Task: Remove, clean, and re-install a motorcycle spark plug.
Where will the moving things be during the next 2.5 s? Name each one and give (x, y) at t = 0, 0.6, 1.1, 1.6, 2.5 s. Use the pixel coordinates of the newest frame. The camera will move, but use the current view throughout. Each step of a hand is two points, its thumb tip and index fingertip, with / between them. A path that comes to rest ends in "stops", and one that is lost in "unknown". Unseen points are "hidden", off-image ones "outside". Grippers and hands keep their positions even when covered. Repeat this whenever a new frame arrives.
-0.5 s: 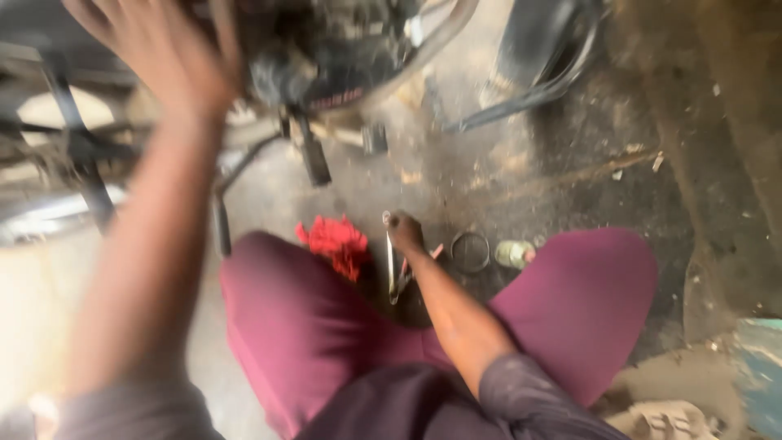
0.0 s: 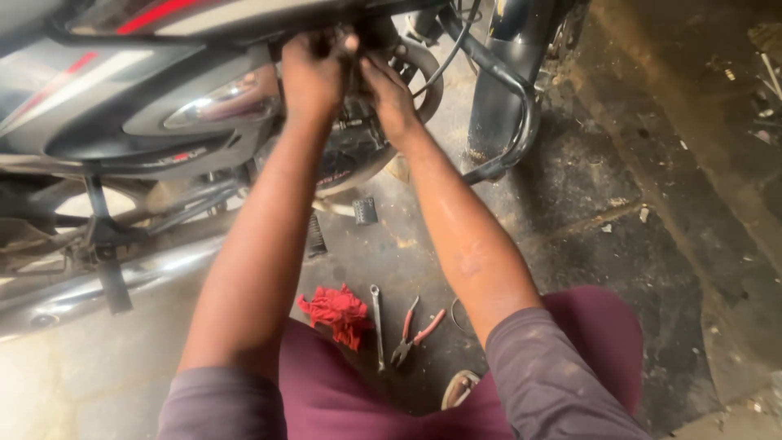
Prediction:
left hand: (347, 35)/(339, 36) (349, 48)/(350, 47) (349, 47)/(352, 49) (352, 42)/(355, 40) (353, 38)/(355, 37)
right hand: (375, 61)/(364, 44) (347, 89)/(346, 76) (348, 93)/(351, 38) (339, 92)/(355, 26) (348, 82)/(358, 21)

